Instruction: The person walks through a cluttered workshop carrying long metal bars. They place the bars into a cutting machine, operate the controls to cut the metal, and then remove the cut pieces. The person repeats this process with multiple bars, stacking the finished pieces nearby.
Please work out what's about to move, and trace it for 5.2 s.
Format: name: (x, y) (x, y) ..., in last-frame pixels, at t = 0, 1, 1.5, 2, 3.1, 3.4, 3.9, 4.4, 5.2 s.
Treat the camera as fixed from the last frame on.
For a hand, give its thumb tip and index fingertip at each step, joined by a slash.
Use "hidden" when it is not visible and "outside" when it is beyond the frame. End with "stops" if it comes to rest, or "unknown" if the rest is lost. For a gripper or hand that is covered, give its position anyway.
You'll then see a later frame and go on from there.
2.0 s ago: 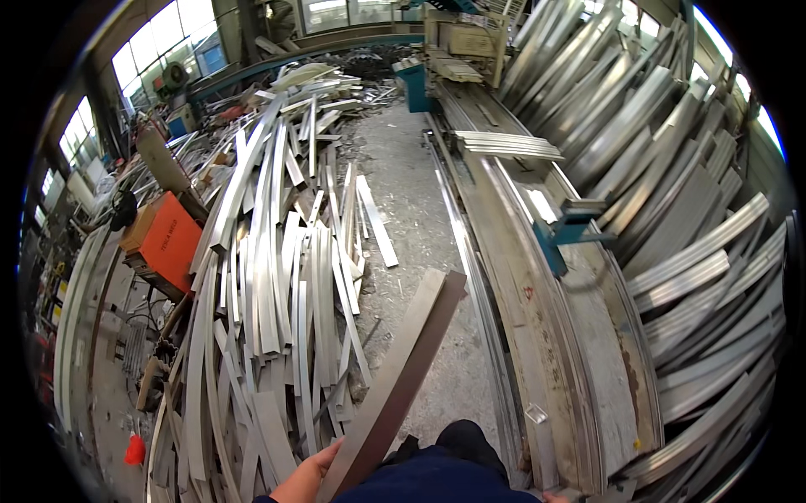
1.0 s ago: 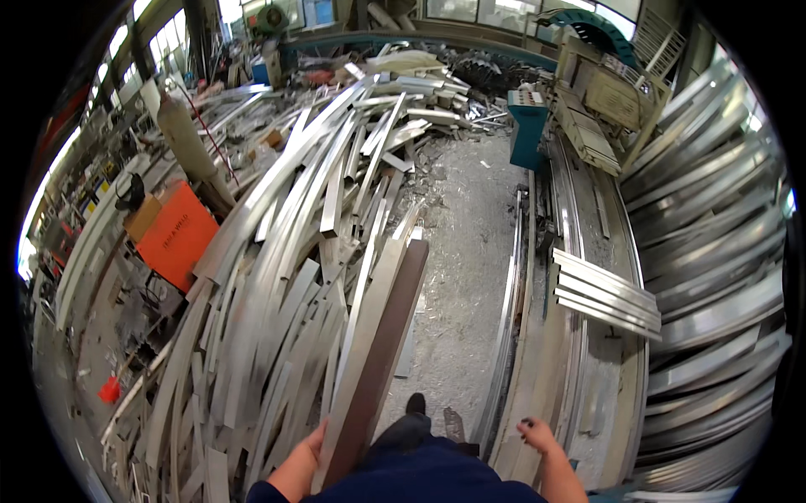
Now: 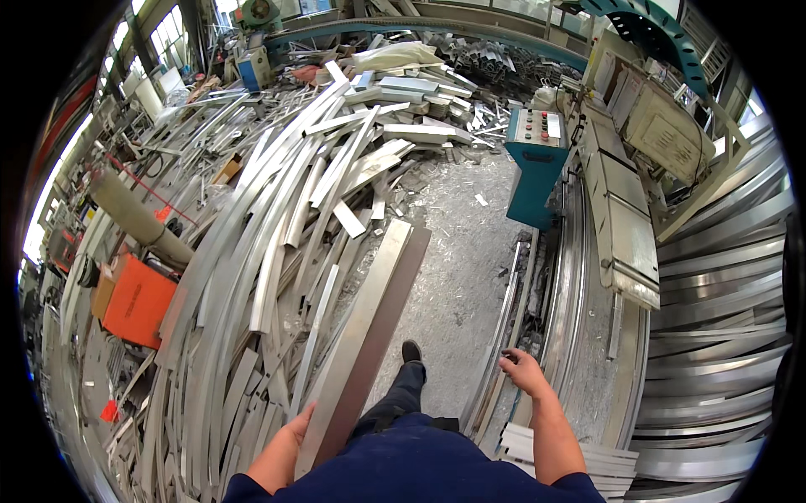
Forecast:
silver square metal tube: (351, 342) (390, 196) (365, 180) (345, 203) (373, 194) hidden hidden hidden hidden
brown square metal tube: (375, 346) (407, 197) (381, 177) (361, 197) (390, 195) hidden hidden hidden hidden
left hand: (318, 398)/(340, 412) (378, 230)/(395, 240) (382, 205)/(397, 209) (367, 227)/(386, 224) (371, 227)/(388, 233) unknown
right hand: (502, 362)/(504, 355) (514, 231)/(516, 238) (510, 205)/(512, 210) (496, 188)/(498, 193) (507, 206)/(509, 212) (507, 210)/(509, 216) (505, 215)/(508, 222) (503, 212)/(507, 219) (502, 210)/(507, 216)

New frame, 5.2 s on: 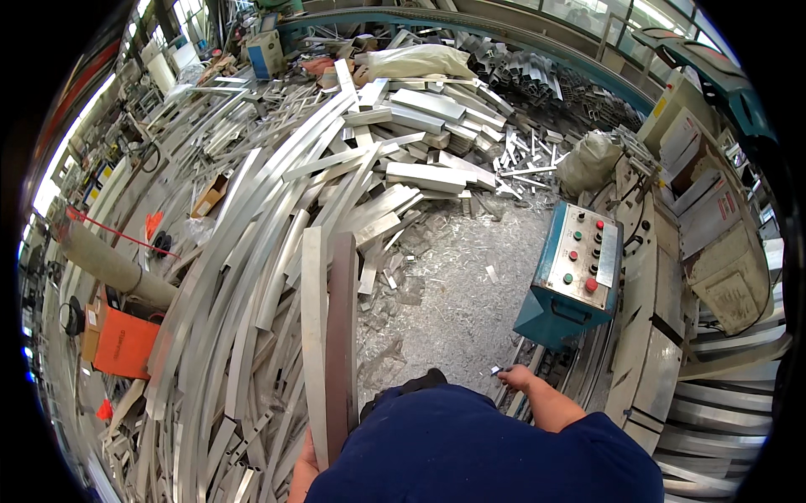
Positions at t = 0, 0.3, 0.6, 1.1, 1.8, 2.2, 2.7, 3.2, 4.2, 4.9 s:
silver square metal tube: hidden hidden (300, 381) (294, 423) outside outside outside hidden hidden hidden
brown square metal tube: hidden hidden (322, 379) (311, 414) (300, 501) outside outside hidden hidden hidden
right hand: (498, 375)/(502, 379) (490, 377)/(494, 380) (479, 373)/(482, 374) (444, 330)/(449, 330) (344, 355)/(350, 352) (318, 413)/(326, 407) (290, 432)/(297, 425) (324, 411)/(333, 406) (293, 410)/(300, 404) (278, 496)/(284, 489)

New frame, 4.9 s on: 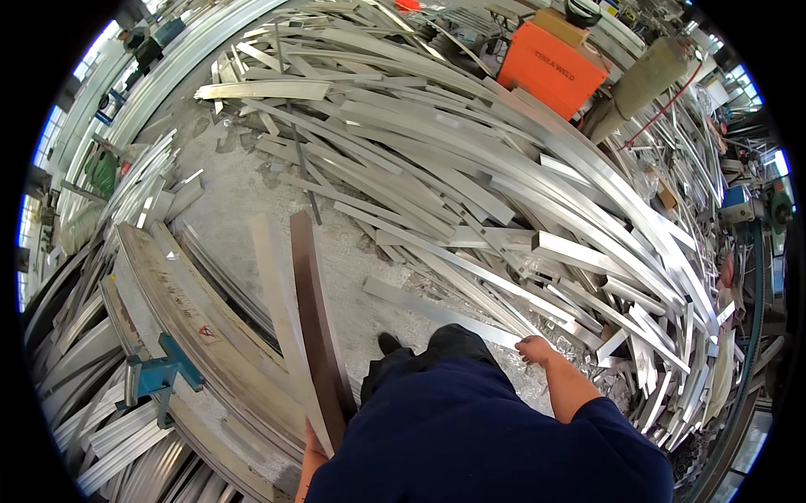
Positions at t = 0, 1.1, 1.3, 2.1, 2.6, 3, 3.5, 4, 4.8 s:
silver square metal tube: hidden hidden (159, 240) (142, 159) (132, 126) (134, 106) (135, 99) (134, 94) (107, 131)
brown square metal tube: hidden hidden (173, 229) (154, 151) (143, 121) (144, 102) (140, 94) (138, 89) (110, 125)
right hand: (517, 346)/(519, 348) (294, 152)/(301, 155) (261, 135)/(268, 137) (240, 107)/(247, 110) (200, 69)/(206, 71) (198, 76)/(203, 78) (193, 60)/(196, 62) (185, 57)/(188, 58) (143, 83)/(145, 82)

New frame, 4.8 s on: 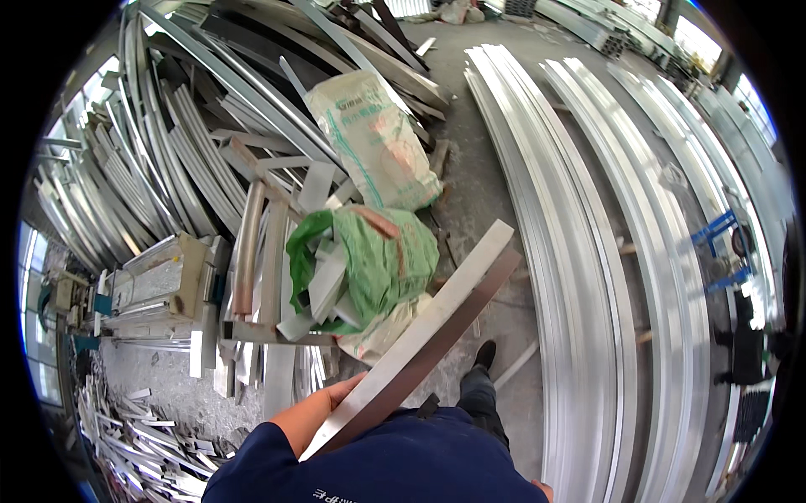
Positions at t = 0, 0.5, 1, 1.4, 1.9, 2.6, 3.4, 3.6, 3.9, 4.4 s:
silver square metal tube: (416, 333) (428, 236) (442, 166) (433, 138) (431, 101) (442, 52) (428, 21) (428, 15) (432, 9) (432, 2)
brown square metal tube: (428, 353) (450, 248) (462, 171) (451, 140) (447, 103) (453, 53) (438, 23) (437, 16) (439, 10) (438, 3)
left hand: (370, 373)/(386, 390) (401, 287)/(418, 301) (421, 199)/(443, 210) (421, 163)/(440, 175) (429, 110)/(445, 121) (431, 59)/(442, 65) (423, 21)/(431, 28) (425, 15)/(431, 23) (423, 11)/(429, 16) (426, 1)/(431, 5)
right hand: (534, 480)/(531, 482) (617, 292)/(613, 296) (600, 231)/(599, 238) (578, 180)/(579, 188) (554, 115)/(554, 121) (539, 75)/(541, 81) (510, 39)/(511, 43) (497, 26)/(497, 30) stops

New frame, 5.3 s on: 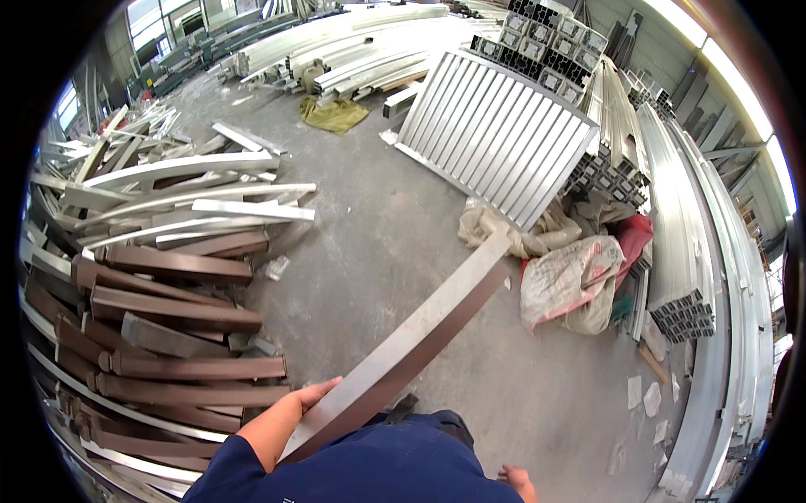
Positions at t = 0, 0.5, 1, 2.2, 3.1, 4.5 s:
silver square metal tube: (401, 342) (421, 225) (368, 146) (286, 83) (234, 79) (193, 74)
brown square metal tube: (414, 360) (434, 236) (382, 152) (295, 80) (242, 76) (198, 72)
left hand: (340, 379)/(351, 397) (381, 257)/(390, 278) (353, 171)/(367, 184) (286, 86)/(297, 90) (235, 79)/(242, 82) (189, 75)/(194, 77)
right hand: (504, 465)/(501, 468) (537, 325)/(535, 330) (492, 184)/(493, 188) (368, 73)/(370, 76) (285, 53)/(287, 56) (237, 60)/(239, 61)

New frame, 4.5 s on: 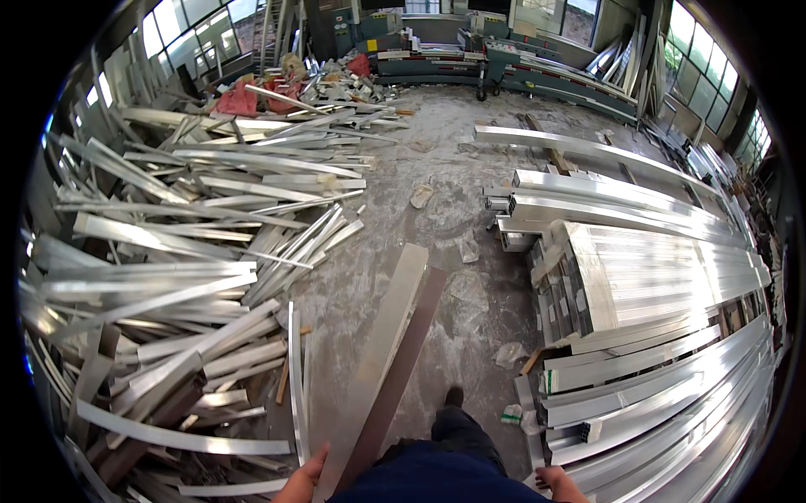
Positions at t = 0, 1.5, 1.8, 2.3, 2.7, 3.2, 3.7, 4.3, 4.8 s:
silver square metal tube: (369, 371) (407, 104) (413, 87) (433, 63) (432, 45) (422, 17) (440, 20) (438, 24) (433, 27)
brown square metal tube: (395, 380) (419, 109) (424, 90) (438, 63) (441, 45) (449, 31) (444, 24) stops
silver square metal tube: hidden hidden hidden hidden (434, 51) (446, 36) (440, 28) stops
left hand: (327, 444)/(349, 453) (384, 109)/(390, 121) (395, 91)/(401, 101) (418, 62)/(417, 69) (426, 46)/(426, 51) (417, 21)/(413, 20) (434, 20)/(430, 20) (433, 26)/(429, 27) (429, 28)/(425, 29)
right hand: (535, 470)/(535, 476) (473, 128)/(475, 135) (431, 73)/(428, 84) (431, 58)/(426, 66) (437, 42)/(434, 48) (449, 30)/(447, 33) (455, 23)/(453, 26) (450, 27)/(448, 30) (447, 27)/(449, 25)

